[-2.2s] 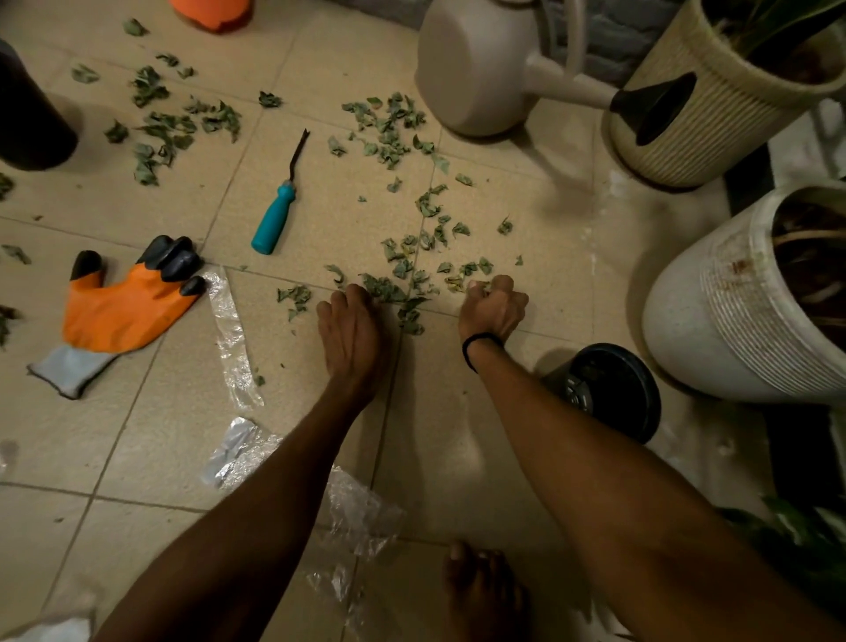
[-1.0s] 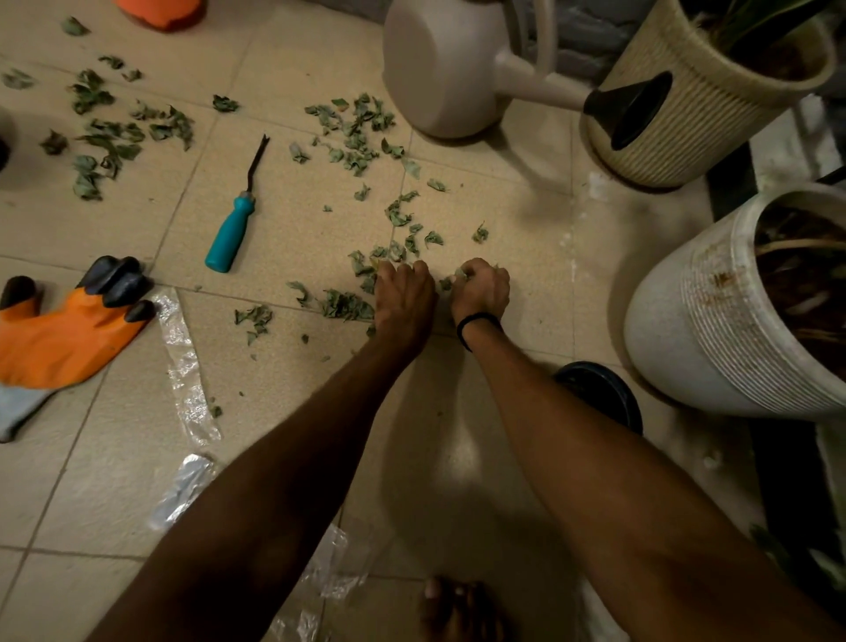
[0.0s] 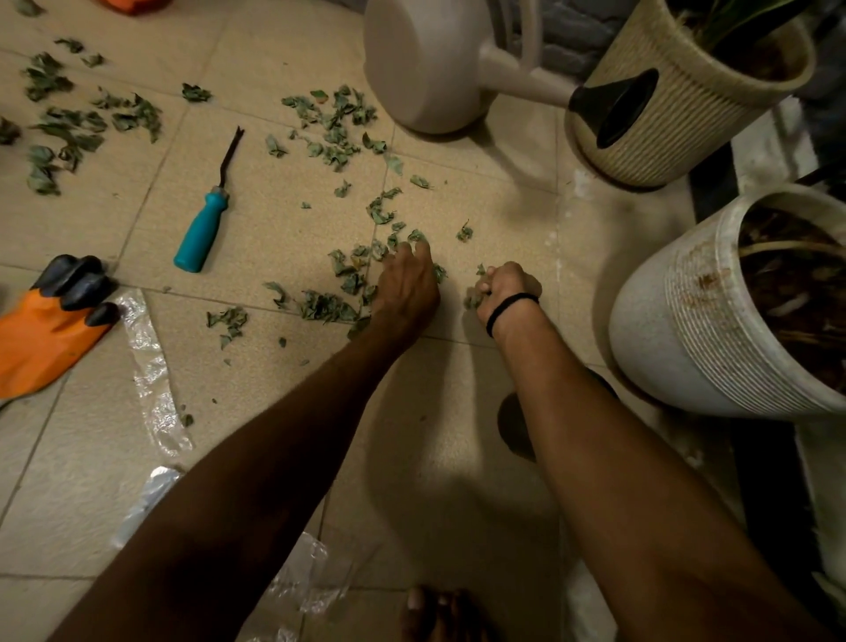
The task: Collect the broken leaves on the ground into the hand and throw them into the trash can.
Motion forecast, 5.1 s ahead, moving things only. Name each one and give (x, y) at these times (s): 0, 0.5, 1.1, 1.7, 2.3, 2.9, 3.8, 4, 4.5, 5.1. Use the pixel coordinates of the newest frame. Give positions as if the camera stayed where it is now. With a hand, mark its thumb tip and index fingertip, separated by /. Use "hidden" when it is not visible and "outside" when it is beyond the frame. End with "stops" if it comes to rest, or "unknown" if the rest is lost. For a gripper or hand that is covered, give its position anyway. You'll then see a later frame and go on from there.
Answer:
handful of green leaf pieces: (478, 290) hidden hidden (491, 265) (477, 256) hidden hidden hidden (404, 243) (402, 253)
handful of green leaf pieces: (326, 306) (326, 306) (326, 306) (326, 306) (326, 306) (352, 275) (333, 254) (310, 245) (321, 263) (341, 272)
left hand: (429, 266)/(420, 252) (417, 257)/(415, 246) (423, 276)/(418, 289) (456, 241)/(472, 289) (405, 249)/(410, 292) (339, 243)/(361, 273) (317, 241)/(336, 247) (311, 247)/(325, 248) (318, 238)/(334, 242) (350, 266)/(328, 245)
right hand: (500, 281)/(488, 272) (488, 259)/(497, 264) (466, 227)/(465, 238) (506, 252)/(502, 247) (482, 241)/(482, 245) (415, 232)/(427, 228) (379, 243)/(396, 241) (396, 225)/(397, 243) (417, 235)/(408, 231) (411, 267)/(404, 261)

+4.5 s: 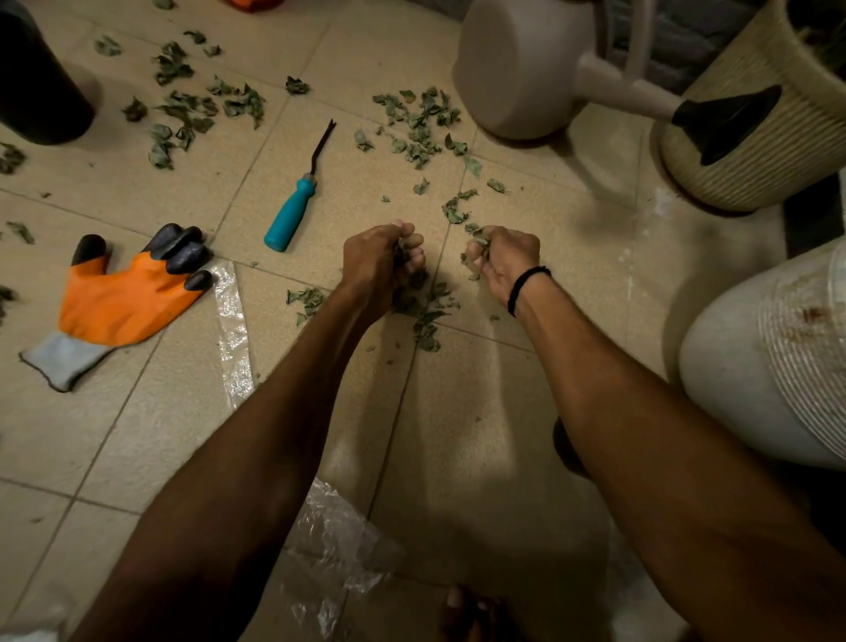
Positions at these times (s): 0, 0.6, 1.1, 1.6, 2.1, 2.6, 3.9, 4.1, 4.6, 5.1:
handful of green leaf pieces: (478, 244) (479, 253) (479, 261) (390, 265) hidden hidden hidden hidden hidden hidden
handful of green leaf pieces: (400, 254) (415, 265) (386, 267) (274, 287) (226, 311) hidden hidden hidden hidden hidden
left hand: (398, 230)/(412, 236) (422, 261)/(402, 239) (377, 250)/(384, 256) (292, 265)/(282, 275) (211, 273)/(235, 294) (266, 361)/(238, 346) (256, 393)/(260, 384) (238, 370)/(241, 373) (194, 311)/(222, 337) (251, 266)/(248, 272)
right hand: (490, 238)/(483, 232) (480, 269)/(473, 262) (477, 256)/(476, 247) (386, 239)/(382, 251) (315, 263)/(319, 269) (308, 287)/(315, 276) (302, 308)/(303, 303) (306, 303)/(301, 306) (310, 272)/(315, 304) (305, 332)/(306, 326)

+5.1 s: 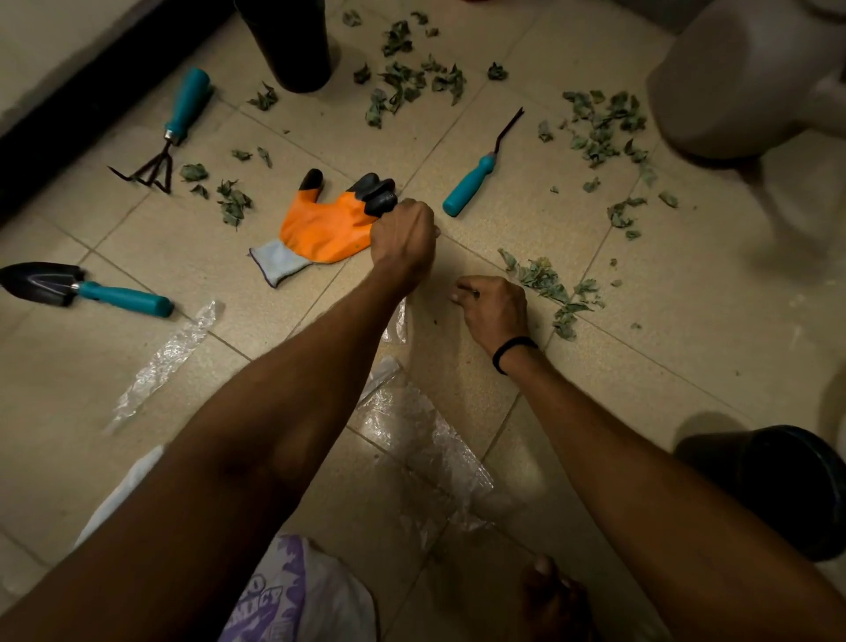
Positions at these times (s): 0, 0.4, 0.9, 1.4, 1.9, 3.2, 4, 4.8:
left hand: (429, 223)/(422, 228) (427, 233)/(422, 228) (396, 214)/(403, 243) (128, 209)/(191, 302) unknown
right hand: (459, 291)/(459, 287) (464, 299)/(464, 297) (477, 234)/(467, 257) (322, 249)/(289, 313) unknown

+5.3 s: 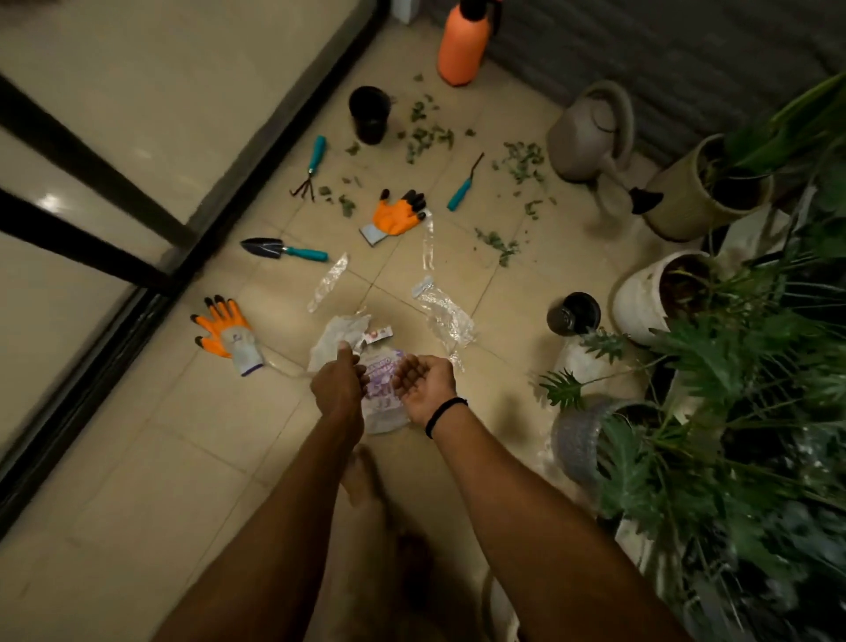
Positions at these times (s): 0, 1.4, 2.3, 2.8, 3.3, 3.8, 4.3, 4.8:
bunch of torn green leaves: (506, 254) (506, 254) (515, 255) (515, 249) (516, 244) (527, 255) (537, 265) hidden
left hand: (342, 344)/(361, 360) (498, 246)/(488, 237) (487, 241)/(485, 241) (487, 236)/(488, 246) (503, 253)/(495, 236) (490, 227)/(487, 232) (509, 246)/(503, 242) (503, 226)/(504, 228)
right hand: (414, 365)/(404, 362) (519, 254)/(525, 256) (514, 259)/(515, 258) (509, 259)/(509, 257) (514, 243)/(519, 236) (515, 253)/(518, 251) (531, 257)/(535, 260) (524, 247)/(521, 241)

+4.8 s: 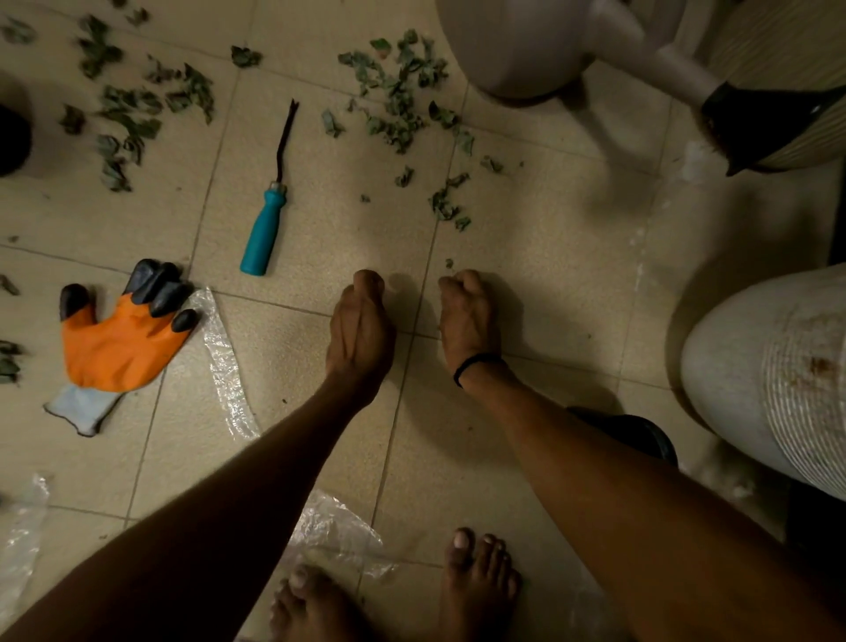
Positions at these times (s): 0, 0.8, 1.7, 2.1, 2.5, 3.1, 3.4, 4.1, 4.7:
left hand: (377, 289)/(383, 287) (432, 209)/(430, 219) (396, 185)/(394, 209) (367, 153)/(371, 157) (393, 149)/(376, 154) (423, 182)/(400, 164) (379, 150)/(365, 146) (370, 210)/(357, 205) (359, 206)/(340, 196)
right hand: (451, 303)/(443, 285) (521, 211)/(516, 202) (482, 122)/(478, 145) (524, 140)/(494, 157) (447, 145)/(466, 139) (476, 136)/(464, 159) (433, 192)/(438, 200) (429, 206)/(429, 211) (488, 257)/(476, 264)

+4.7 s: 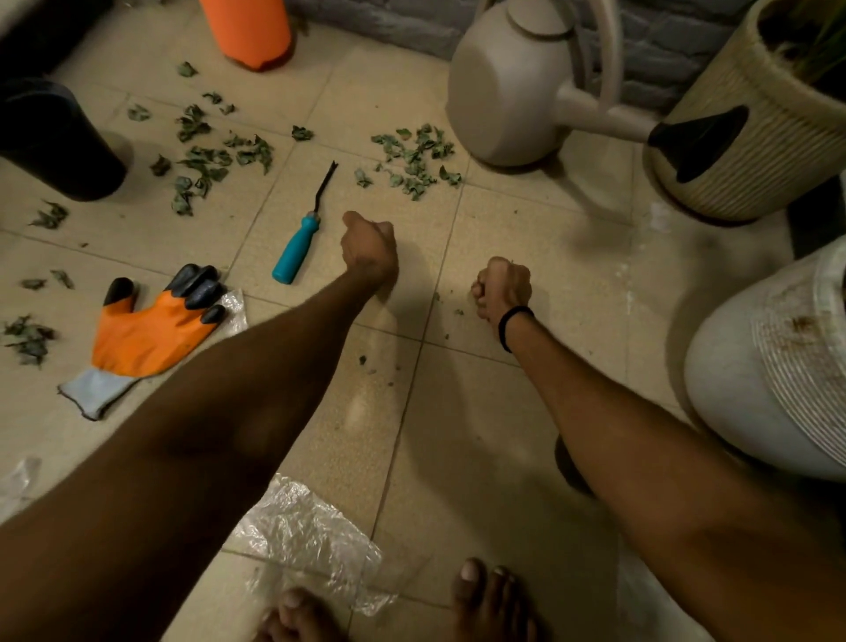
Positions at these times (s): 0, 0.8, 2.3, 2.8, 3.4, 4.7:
left hand: (380, 229)/(364, 224) (438, 302)/(436, 302) (366, 369)/(353, 351) (361, 368)/(353, 369) (363, 363)/(360, 365) (354, 368)/(349, 364)
right hand: (490, 274)/(480, 280) (461, 313)/(461, 311) (453, 341)/(457, 339) (454, 343)/(451, 333) (436, 343)/(433, 340) (406, 359)/(407, 362)

